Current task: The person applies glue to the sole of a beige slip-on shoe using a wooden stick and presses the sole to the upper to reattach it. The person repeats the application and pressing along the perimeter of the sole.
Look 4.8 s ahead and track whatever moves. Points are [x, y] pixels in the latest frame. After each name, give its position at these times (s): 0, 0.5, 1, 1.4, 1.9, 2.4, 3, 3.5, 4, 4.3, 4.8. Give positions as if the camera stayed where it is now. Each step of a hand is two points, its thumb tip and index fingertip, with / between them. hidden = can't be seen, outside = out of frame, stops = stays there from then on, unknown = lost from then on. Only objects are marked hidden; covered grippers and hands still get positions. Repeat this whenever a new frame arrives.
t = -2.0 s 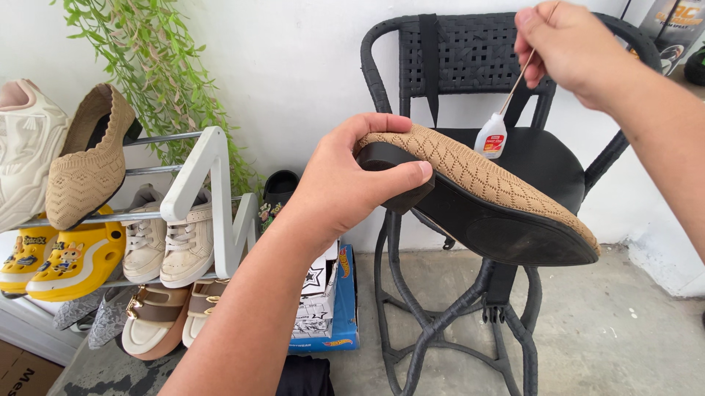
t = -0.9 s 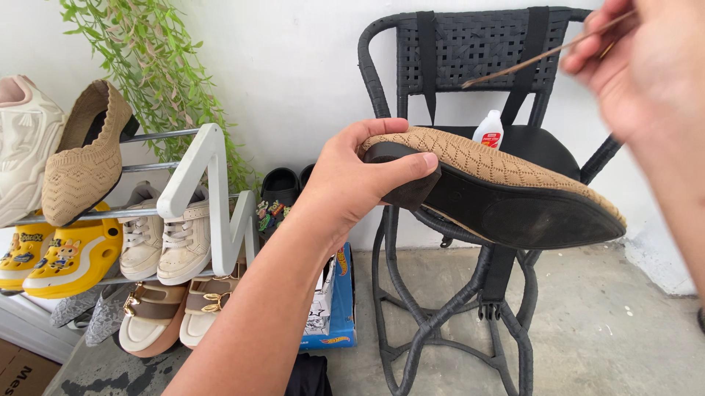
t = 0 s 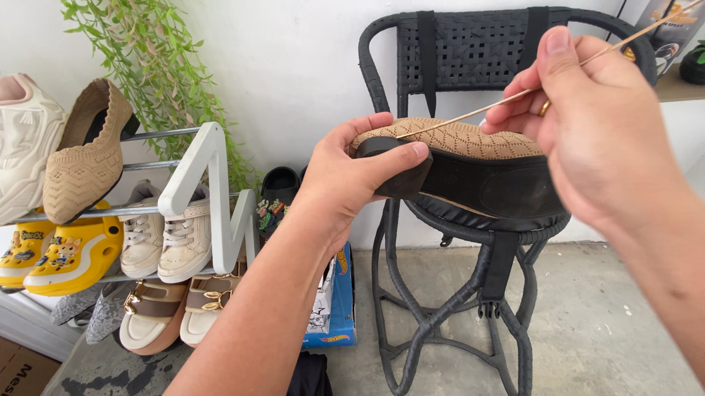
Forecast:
beige knit slip-on shoe with black sole: [468, 167] [473, 156] [470, 152] [471, 147] [475, 148] [478, 148] [479, 152] [476, 157] [505, 188] [506, 205] [481, 190]
thin wooden stick: [551, 80] [563, 79] [570, 85] [571, 84] [556, 59] [568, 65] [574, 69] [567, 66] [561, 51] [494, 120] [476, 113]
left hand: [421, 152]/[390, 121] [411, 142]/[378, 114] [412, 139]/[378, 111] [407, 135]/[374, 110] [411, 133]/[379, 109] [416, 133]/[382, 106] [407, 136]/[373, 109] [406, 142]/[373, 111] [459, 172]/[429, 115] [464, 175]/[435, 122] [462, 157]/[435, 121]
right hand: [559, 34]/[530, 75] [552, 72]/[536, 75] [555, 77]/[540, 79] [565, 69]/[552, 69] [550, 61]/[540, 60] [558, 67]/[548, 67] [582, 47]/[570, 51] [594, 39]/[575, 51] [509, 131]/[500, 108] [466, 190]/[481, 163] [468, 169]/[466, 154]

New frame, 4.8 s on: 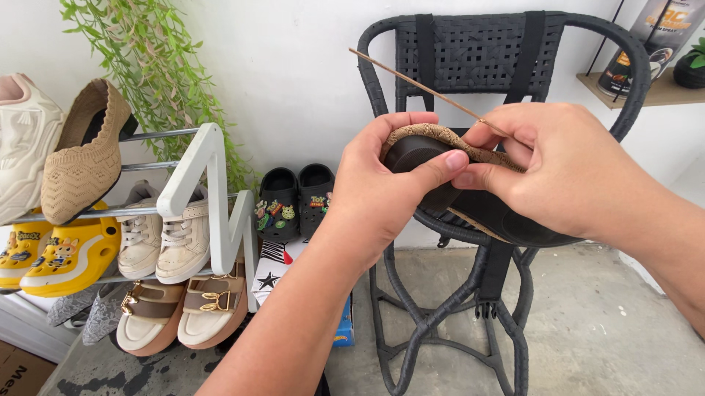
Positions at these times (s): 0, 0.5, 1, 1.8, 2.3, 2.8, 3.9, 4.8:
beige knit slip-on shoe with black sole: [479, 192] [482, 195] [496, 202] [523, 190] [505, 187] [482, 199] [477, 143] [476, 147]
thin wooden stick: [474, 116] [473, 124] [495, 120] [544, 84] [538, 89] [475, 148] [548, 77] [545, 80]
left hand: [460, 159]/[434, 123] [469, 159]/[440, 139] [470, 163]/[448, 117] [458, 171]/[452, 86] [456, 157]/[439, 99] [473, 157]/[441, 134] [490, 106]/[454, 85] [488, 121]/[446, 98]
right hand: [466, 171]/[464, 156] [471, 178]/[474, 161] [476, 188]/[477, 160] [503, 128]/[501, 128] [491, 150]/[482, 128] [468, 179]/[481, 167] [498, 113]/[480, 105] [498, 124]/[479, 138]

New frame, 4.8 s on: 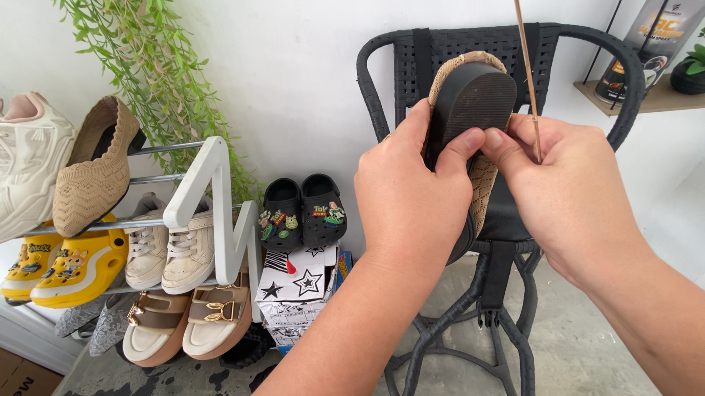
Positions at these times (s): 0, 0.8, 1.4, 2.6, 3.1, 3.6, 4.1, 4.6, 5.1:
beige knit slip-on shoe with black sole: [468, 154] [484, 177] [481, 187] [475, 168] [463, 186] [463, 189] [456, 199] [472, 203] [438, 207]
thin wooden stick: [531, 90] [562, 106] [549, 101] [564, 99] [538, 107] [534, 112] [529, 111] [514, 104] [596, 25]
left hand: [477, 129]/[438, 108] [414, 111]/[413, 119] [424, 108]/[410, 115] [483, 147]/[411, 124] [415, 77]/[409, 42] [383, 79]/[389, 56] [454, 181]/[439, 113] [445, 221]/[457, 135] [416, 209]/[417, 133]
right hand: [488, 132]/[472, 145] [497, 127]/[491, 137] [491, 104]/[488, 120] [497, 119]/[496, 87] [482, 163]/[477, 108] [475, 162]/[476, 114] [490, 103]/[480, 127] [479, 105]/[471, 134] [620, 6]/[604, 38]

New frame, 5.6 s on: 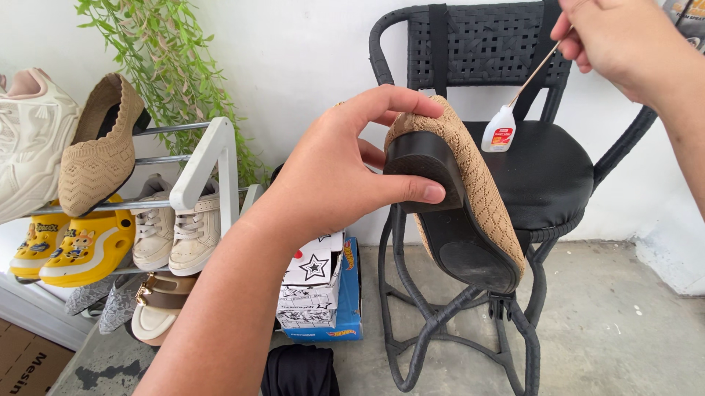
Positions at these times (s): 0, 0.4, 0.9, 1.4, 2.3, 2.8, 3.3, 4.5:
beige knit slip-on shoe with black sole: [459, 200] [461, 201] [457, 204] [457, 205] [461, 215] [462, 217] [466, 211] [487, 186]
thin wooden stick: [567, 36] [543, 50] [550, 45] [574, 27] [574, 68] [574, 80] [576, 92] [586, 102]
left hand: [437, 197]/[440, 117] [439, 199]/[442, 120] [435, 200]/[438, 121] [433, 202]/[439, 123] [432, 203]/[425, 123] [432, 204]/[423, 125] [424, 190]/[410, 119] [405, 157]/[382, 108]
right hand: [566, 0]/[558, 42] [519, 46]/[524, 81] [545, 5]/[545, 49] outside/[574, 30] [617, 1]/[577, 69] [608, 11]/[566, 85] [609, 26]/[565, 93] [618, 41]/[576, 100]

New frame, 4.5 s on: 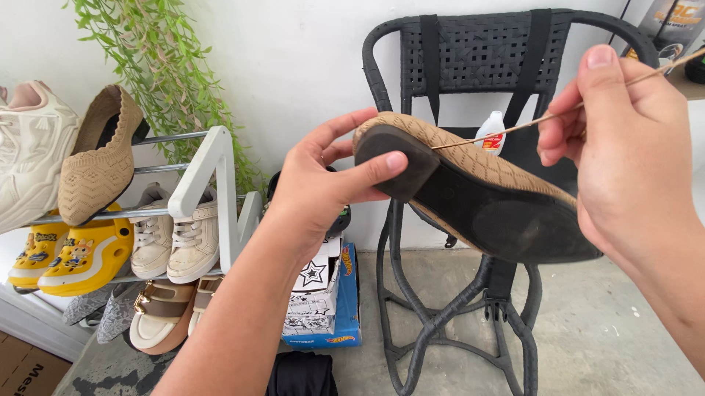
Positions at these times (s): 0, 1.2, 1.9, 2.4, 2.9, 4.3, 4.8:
beige knit slip-on shoe with black sole: [479, 189] [480, 174] [475, 178] [469, 181] [469, 177] [459, 191] [491, 204]
thin wooden stick: [573, 108] [570, 86] [617, 96] [577, 82] [568, 91] [591, 128] [497, 100]
left hand: [399, 162]/[377, 114] [375, 142]/[354, 110] [368, 145]/[349, 113] [374, 148]/[354, 111] [370, 141]/[351, 103] [385, 145]/[374, 93] [461, 156]/[442, 105]
right hand: [601, 50]/[564, 106] [606, 54]/[548, 89] [619, 67]/[576, 104] [632, 51]/[586, 87] [603, 62]/[562, 95] [637, 80]/[599, 126] [490, 160]/[480, 139]

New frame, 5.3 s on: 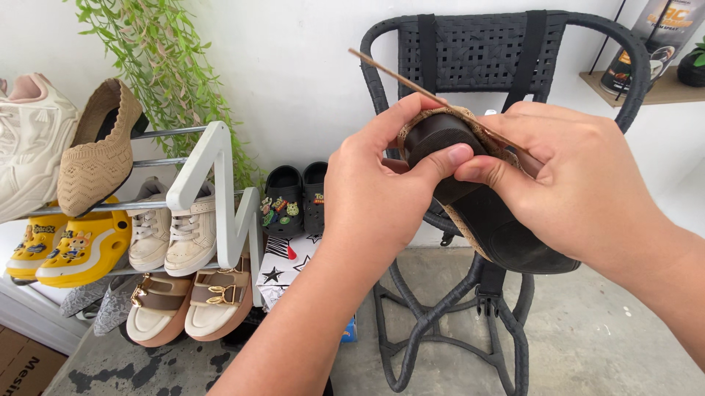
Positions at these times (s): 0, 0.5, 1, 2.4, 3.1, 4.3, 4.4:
beige knit slip-on shoe with black sole: [485, 198] [483, 204] [479, 206] [475, 181] [476, 157] [499, 129] [489, 135]
thin wooden stick: [463, 117] [477, 121] [470, 155] [528, 88] [571, 91] [608, 35] [553, 61]
left hand: [465, 153]/[441, 109] [474, 153]/[446, 102] [472, 174]/[455, 120] [418, 111]/[396, 86] [487, 137]/[431, 60] [451, 176]/[442, 131] [437, 178]/[434, 140]
right hand: [469, 169]/[467, 131] [466, 174]/[469, 130] [481, 186]/[482, 133] [489, 81]/[479, 100] [504, 110]/[502, 102] [574, 128]/[570, 144] [556, 143]/[561, 146]

